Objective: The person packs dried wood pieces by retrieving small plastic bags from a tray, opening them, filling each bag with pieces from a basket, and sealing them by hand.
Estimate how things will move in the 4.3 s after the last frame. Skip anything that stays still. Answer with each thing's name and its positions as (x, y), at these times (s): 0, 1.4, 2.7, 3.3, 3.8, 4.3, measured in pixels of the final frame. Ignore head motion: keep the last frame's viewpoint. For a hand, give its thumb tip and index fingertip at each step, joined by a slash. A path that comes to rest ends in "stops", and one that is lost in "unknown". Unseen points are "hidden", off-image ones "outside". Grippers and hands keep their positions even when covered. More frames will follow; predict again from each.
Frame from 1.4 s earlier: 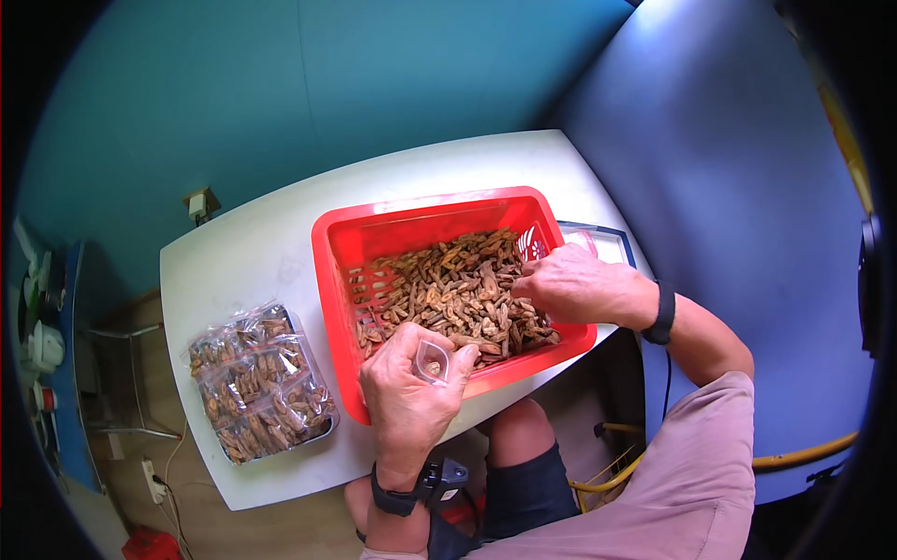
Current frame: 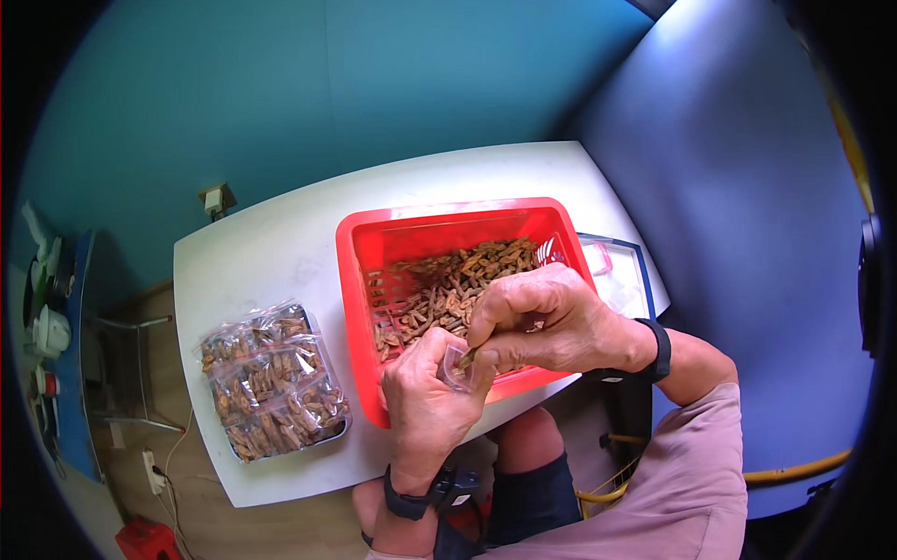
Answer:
small clear zip bag: (457, 367) (542, 550) outside (292, 504) (257, 441) (258, 436)
left hand: (498, 357)/(463, 358) outside/(535, 542) outside/(487, 559) (277, 501)/(283, 499) (246, 432)/(242, 429) (244, 427)/(225, 418)
right hand: (482, 370)/(481, 348) (567, 557)/(581, 545) outside/(485, 557) (402, 498)/(395, 496) (406, 481)/(398, 480) (404, 488)/(397, 487)

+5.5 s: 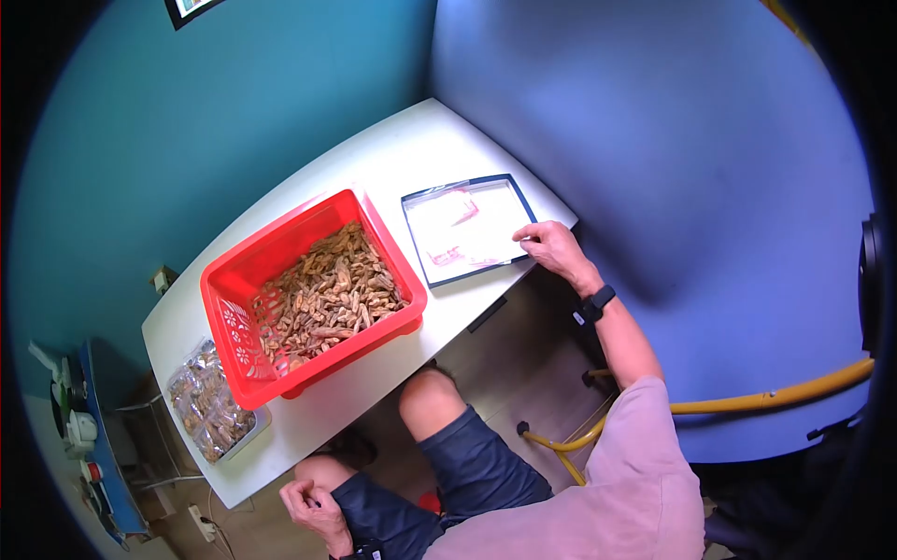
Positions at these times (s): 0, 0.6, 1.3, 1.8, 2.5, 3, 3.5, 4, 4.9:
small clear zip bag: hidden (502, 246) (523, 273) (451, 537) (413, 528) (407, 519) (440, 521) (450, 524) (417, 509)
left hand: (311, 491)/(310, 487) (312, 487)/(309, 484) (319, 488)/(316, 484) (434, 543)/(436, 533) (406, 533)/(409, 534) (405, 522)/(415, 522) (432, 521)/(434, 522) (445, 538)/(438, 537) (437, 507)/(409, 491)
right hand: (527, 238)/(519, 227) (507, 241)/(505, 241) (535, 272)/(537, 272) (463, 537)/(465, 530) (420, 552)/(414, 540) (417, 525)/(413, 513) (443, 520)/(440, 517) (460, 514)/(461, 511) (424, 503)/(431, 496)

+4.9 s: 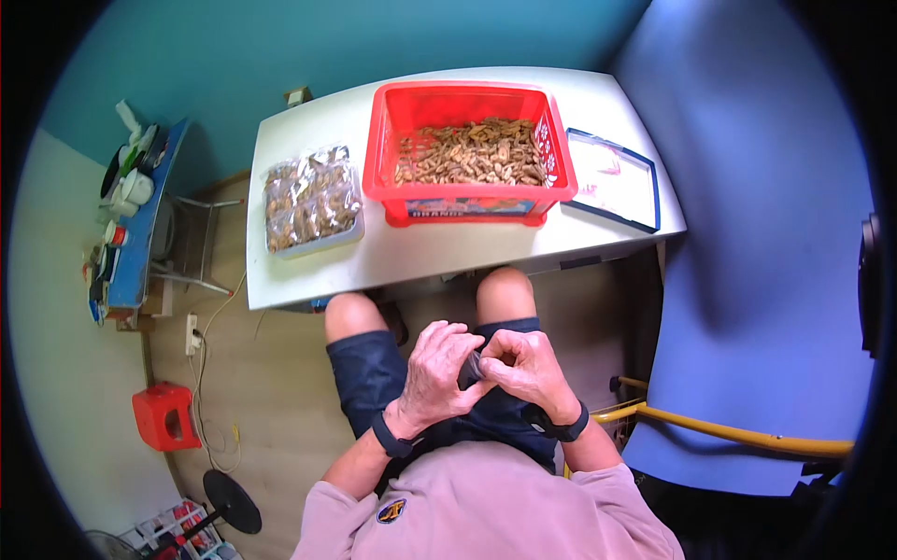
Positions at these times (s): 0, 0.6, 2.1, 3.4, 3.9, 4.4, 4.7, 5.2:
small clear zip bag: (472, 368) (467, 202) (426, 163) stops
broad oval wood slice: hidden hidden hidden (510, 123) (456, 116) (423, 139) (418, 151) hidden
left hand: (489, 378)/(480, 343) (497, 212)/(473, 175) (452, 168)/(433, 148) (451, 167)/(434, 147) (452, 168)/(434, 147) (455, 171)/(435, 144) (454, 169)/(434, 149) (452, 165)/(437, 154)
right hand: (484, 364)/(492, 362) (513, 173)/(515, 166) (477, 107)/(483, 131) (506, 135)/(492, 122) (468, 102)/(466, 109) (431, 137)/(439, 128) (428, 150)/(426, 141) (429, 163)/(435, 154)

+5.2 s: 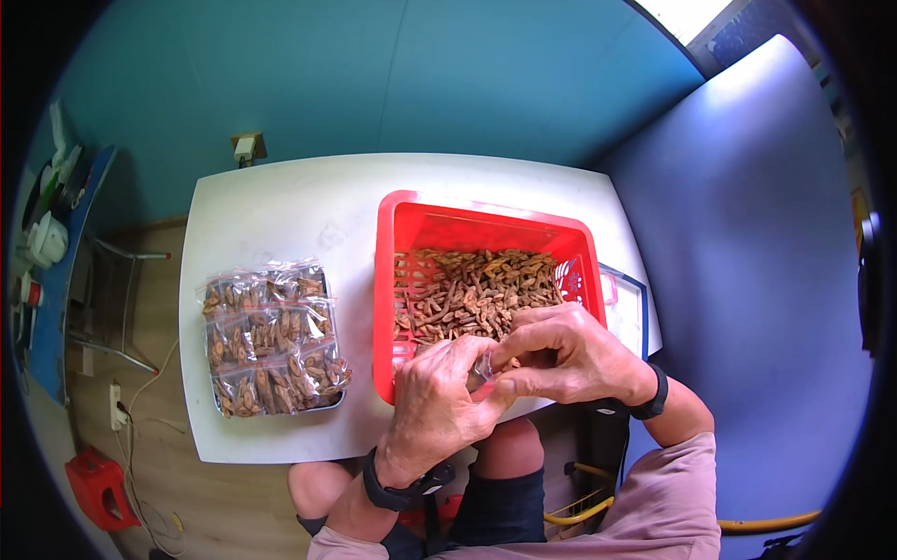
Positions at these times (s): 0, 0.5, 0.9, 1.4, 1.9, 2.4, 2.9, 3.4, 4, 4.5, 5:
flat dried wood slice: hidden hidden hidden hidden hidden hidden hidden (562, 340) (565, 339) (516, 359) (495, 362)
left hand: (517, 377)/(494, 355) (520, 378)/(493, 332) (510, 366)/(488, 345) (508, 367)/(482, 343) (510, 370)/(482, 343) (511, 369)/(481, 340) (513, 371)/(485, 341) (508, 371)/(482, 342) (513, 370)/(485, 341) (519, 373)/(489, 347) (522, 375)/(488, 349)
right hand: (500, 389)/(500, 365) (501, 366)/(512, 358) (489, 374)/(489, 368) (568, 322)/(569, 318) (566, 320)/(561, 315) (562, 337)/(558, 326) (557, 320)/(544, 293) (565, 321)/(564, 326) (572, 313)/(560, 313) (537, 353)/(540, 336) (506, 366)/(508, 348)

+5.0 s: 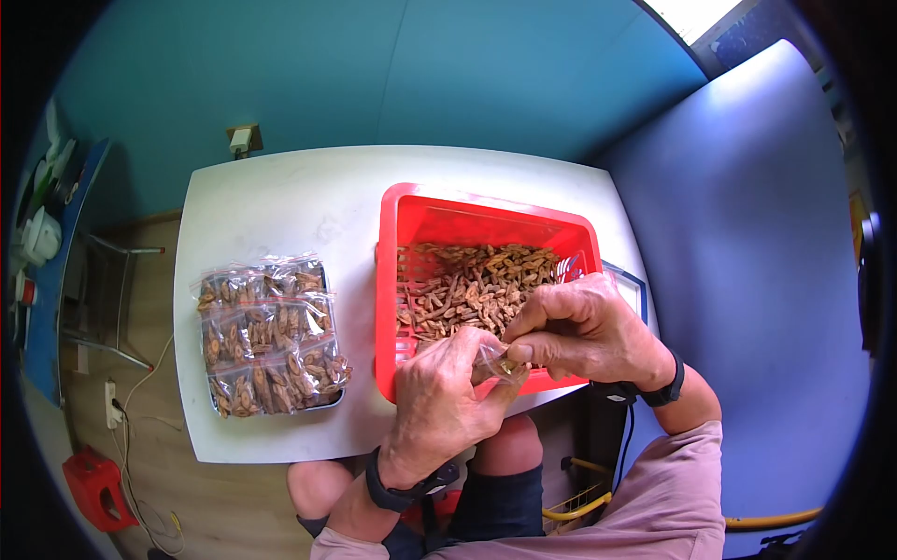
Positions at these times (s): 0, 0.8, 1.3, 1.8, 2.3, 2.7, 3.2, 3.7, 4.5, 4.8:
small clear zip bag: (492, 363) (516, 410) outside outside outside outside outside (529, 557) (516, 559) (514, 559)
flat dried wood slice: (505, 361) (522, 404) (504, 558) outside hidden hidden hidden hidden hidden hidden
left hand: (528, 374)/(495, 347) (496, 436)/(528, 349) outside/(482, 535) outside outside/(481, 557) outside/(480, 551) outside/(504, 541) outside/(535, 541) (528, 559)/(522, 549) outside/(522, 551)
right hand: (516, 365)/(517, 346) (549, 410)/(535, 401) (518, 551)/(510, 548) outside outside outside outside (543, 559)/(551, 556) outside/(541, 559) outside/(535, 557)

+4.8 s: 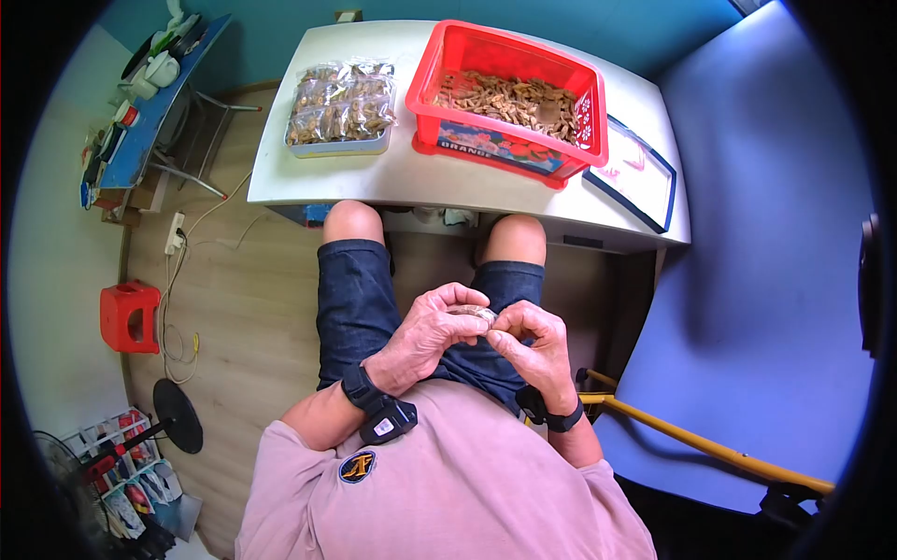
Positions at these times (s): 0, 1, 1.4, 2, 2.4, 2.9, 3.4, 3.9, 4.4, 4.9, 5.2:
small clear zip bag: (474, 316) (473, 317) (471, 306) (460, 270) (453, 236) (522, 190) (496, 196) (494, 195) (496, 187) (514, 205) (528, 233)
thin dried wood sliver: hidden hidden hidden hidden hidden hidden hidden hidden (559, 104) (565, 211) (569, 242)
left hand: (486, 320)/(485, 307) (479, 320)/(485, 312) (468, 306)/(468, 291) (455, 267)/(456, 254) (445, 233)/(451, 217) (513, 187)/(533, 185) (485, 192)/(502, 191) (483, 194)/(500, 192) (484, 187)/(498, 179) (505, 200)/(508, 186) (518, 232)/(520, 212)
right hand: (488, 336)/(498, 333) (493, 327)/(495, 329) (488, 314)/(488, 313) (474, 275)/(475, 276) (561, 157)/(567, 152) (562, 135)/(554, 123) (564, 141)/(554, 130) (545, 134)/(533, 128) (563, 108)/(561, 98) (586, 216)/(590, 204) (590, 251)/(596, 238)

